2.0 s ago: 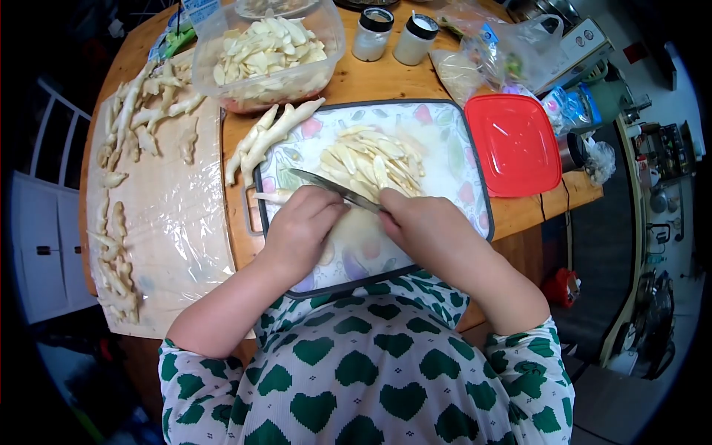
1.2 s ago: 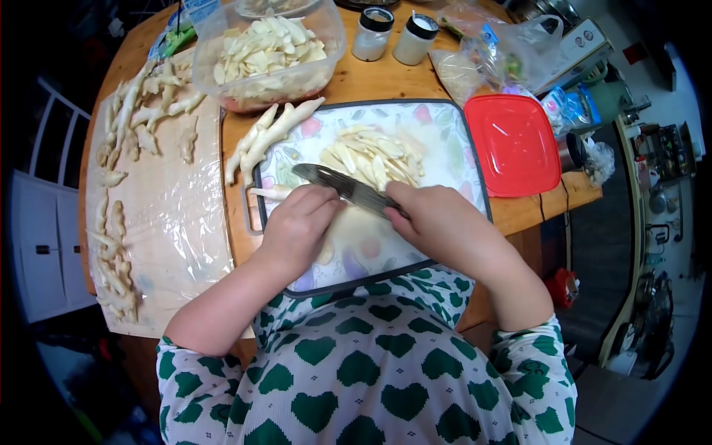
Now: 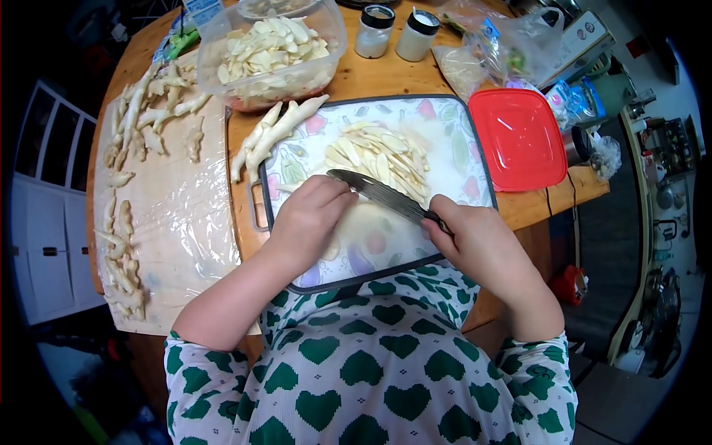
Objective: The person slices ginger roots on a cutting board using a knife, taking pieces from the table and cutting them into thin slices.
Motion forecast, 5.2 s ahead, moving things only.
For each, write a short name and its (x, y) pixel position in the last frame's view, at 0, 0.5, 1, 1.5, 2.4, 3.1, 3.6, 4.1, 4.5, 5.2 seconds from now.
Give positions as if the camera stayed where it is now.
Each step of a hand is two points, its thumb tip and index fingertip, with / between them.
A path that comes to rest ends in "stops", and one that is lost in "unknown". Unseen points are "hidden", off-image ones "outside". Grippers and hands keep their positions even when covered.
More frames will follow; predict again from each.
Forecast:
black cleaver knife: (382, 195) (370, 189) (373, 195) (386, 180) (368, 191) (363, 192) (379, 182) (369, 194) (384, 204) (376, 180)
slim peeled ginger piece: (294, 189) (295, 189) (356, 202) (356, 201) (351, 200) (295, 189) (354, 203) (349, 200) (296, 185) (345, 196)
left hand: (338, 213)/(350, 195) (339, 211)/(351, 198) (339, 215)/(350, 203) (337, 219)/(350, 202) (338, 217)/(348, 204) (340, 216)/(347, 203) (337, 214)/(345, 204) (337, 211)/(345, 202) (338, 213)/(344, 202) (326, 205)/(327, 195)
right hand: (427, 224)/(440, 223) (416, 217)/(423, 213) (418, 225)/(423, 222) (424, 211)/(433, 207) (408, 217)/(416, 213) (405, 221)/(413, 218) (416, 211)/(426, 208) (412, 226)/(424, 222) (428, 235)/(439, 233) (414, 208)/(424, 205)

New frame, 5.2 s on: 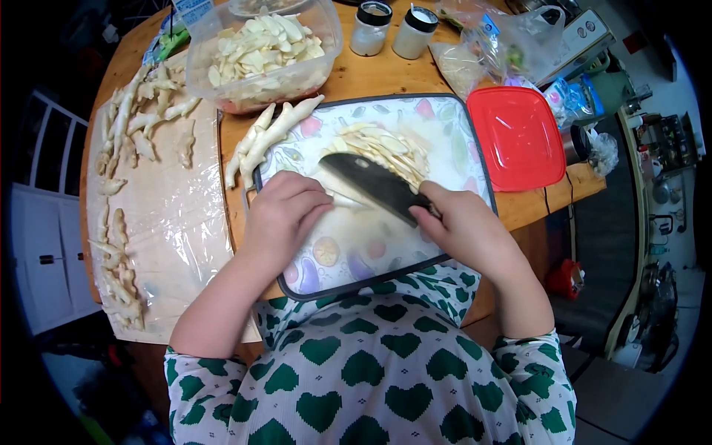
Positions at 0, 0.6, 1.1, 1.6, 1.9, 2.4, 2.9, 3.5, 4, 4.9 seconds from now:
black cleaver knife: (375, 185) (378, 205) (382, 207) (338, 185) (383, 193) (381, 206) (327, 182) (374, 205) (332, 185) (381, 205)
slim peeled ginger piece: (343, 201) (341, 200) (289, 189) (287, 189) (348, 203) (343, 202) (341, 202) (337, 200) (342, 202) (349, 201)
left hand: (324, 210)/(324, 201) (328, 216)/(337, 204) (326, 220)/(337, 203) (326, 218)/(337, 203) (326, 219)/(337, 202) (327, 218)/(337, 203) (325, 216)/(334, 204) (328, 213)/(333, 203) (328, 211)/(332, 201) (337, 215)/(345, 203)
right hand: (415, 213)/(424, 209) (425, 235)/(439, 233) (429, 237)/(443, 235) (383, 219)/(392, 214) (426, 225)/(434, 221) (431, 237)/(443, 234) (368, 209)/(378, 207) (420, 237)/(433, 233) (373, 215)/(385, 210) (428, 237)/(439, 234)

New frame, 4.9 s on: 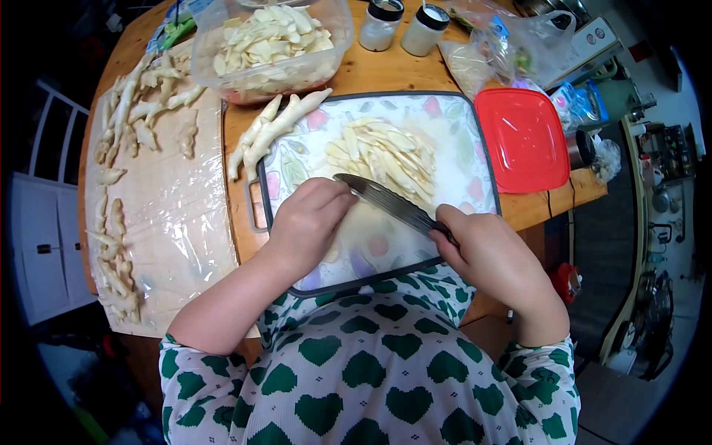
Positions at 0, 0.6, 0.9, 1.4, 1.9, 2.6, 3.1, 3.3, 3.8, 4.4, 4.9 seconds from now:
black cleaver knife: (388, 202) (385, 189) (385, 200) (349, 176) (387, 191) (355, 180) (383, 197) (390, 200) (358, 186) (393, 203) (393, 201)
left hand: (342, 211)/(351, 199) (338, 207)/(344, 199) (340, 207)/(347, 198) (340, 207)/(346, 196) (342, 208)/(349, 197) (340, 207)/(347, 199) (338, 208)/(344, 198) (337, 209)/(344, 198) (328, 205)/(336, 196) (339, 211)/(346, 199) (336, 209)/(342, 198)
right hand: (435, 236)/(446, 234) (425, 220)/(435, 218) (434, 234)/(446, 230) (389, 207)/(398, 204) (434, 225)/(445, 224) (394, 212)/(404, 209) (430, 231)/(442, 227) (439, 230)/(451, 227) (401, 215)/(412, 213) (442, 234)/(455, 231) (442, 233)/(455, 230)

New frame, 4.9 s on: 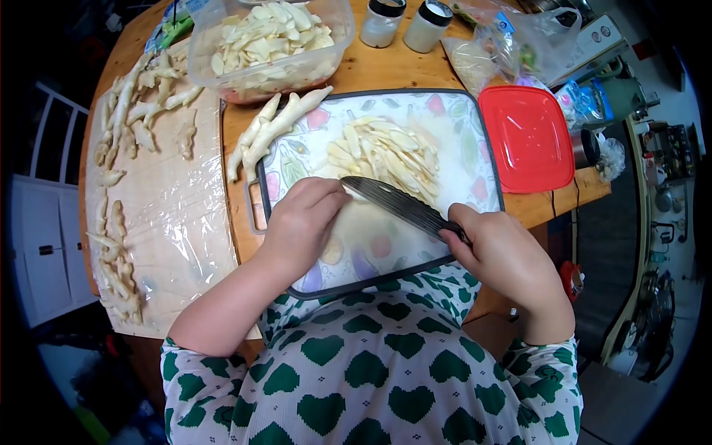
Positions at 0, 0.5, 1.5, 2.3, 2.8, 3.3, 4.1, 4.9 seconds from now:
black cleaver knife: (395, 202) (372, 192) (361, 187) (387, 204) (385, 203) (394, 195) (462, 156) (457, 159)
left hand: (337, 210)/(344, 200) (337, 211)/(343, 201) (335, 211)/(341, 201) (333, 209)/(337, 200) (335, 209)/(340, 200) (335, 204)/(341, 195) (300, 192)/(303, 167) (320, 193)/(316, 180)
right hand: (445, 236)/(458, 233) (415, 223)/(427, 219) (404, 218)/(413, 214) (436, 236)/(450, 233) (436, 236)/(447, 235) (438, 224)/(450, 222) (479, 198)/(474, 197) (475, 203)/(472, 201)

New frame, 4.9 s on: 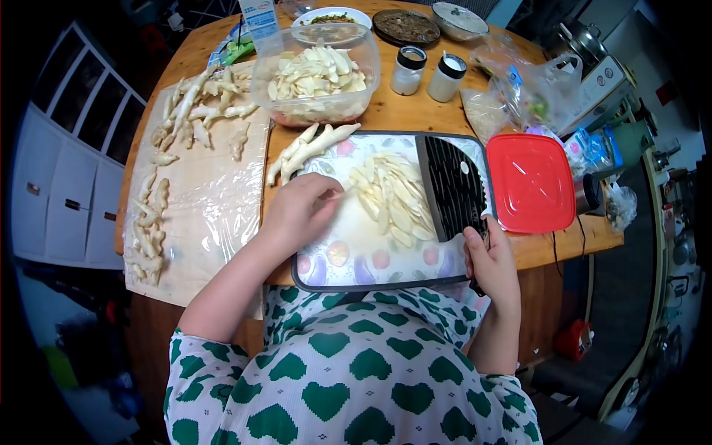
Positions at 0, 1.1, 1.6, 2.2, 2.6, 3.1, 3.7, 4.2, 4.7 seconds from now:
black cleaver knife: (452, 190) (400, 214) (406, 197) (414, 197) (402, 207) (405, 219) stops
large branched ginger root: (315, 146) (315, 150) (321, 178) (344, 208) (357, 205) (321, 198) stops
left hand: (337, 204)/(336, 193) (300, 166)/(299, 141) (295, 203)/(299, 165) (325, 225)/(325, 197) (347, 219)/(349, 199) (359, 221)/(365, 210) stops
right hand: (464, 229)/(463, 228) (430, 238)/(443, 238) (437, 218)/(448, 215) (438, 229)/(454, 234) (433, 235)/(447, 241) (442, 247)/(455, 249) (436, 254)/(444, 254) (440, 248)/(450, 251) (443, 259)/(447, 257)

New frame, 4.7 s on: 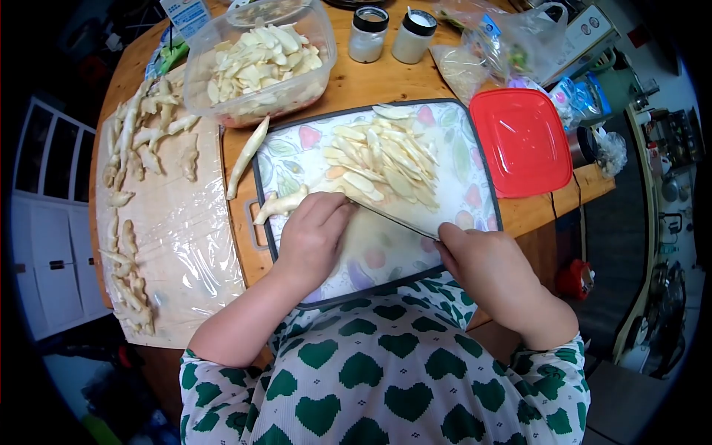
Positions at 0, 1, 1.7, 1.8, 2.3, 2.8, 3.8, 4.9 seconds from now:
black cleaver knife: (394, 219) (394, 225) (385, 206) (383, 206) (379, 214) (350, 198) (382, 211) (374, 207)
large branched ginger root: (291, 201) (291, 202) (281, 208) (271, 209) (274, 208) (278, 207) (291, 203) (293, 204)
left hand: (342, 222)/(351, 208) (344, 220)/(348, 211) (331, 221)/(340, 208) (328, 217)/(336, 209) (326, 219)/(333, 207) (324, 224)/(335, 206) (332, 226)/(344, 204) (338, 221)/(345, 208)
right hand: (447, 253)/(451, 249) (444, 258)/(451, 255) (430, 237)/(442, 238) (427, 236)/(439, 237) (431, 242)/(439, 240) (400, 228)/(406, 222) (430, 241)/(444, 239) (419, 234)/(430, 233)

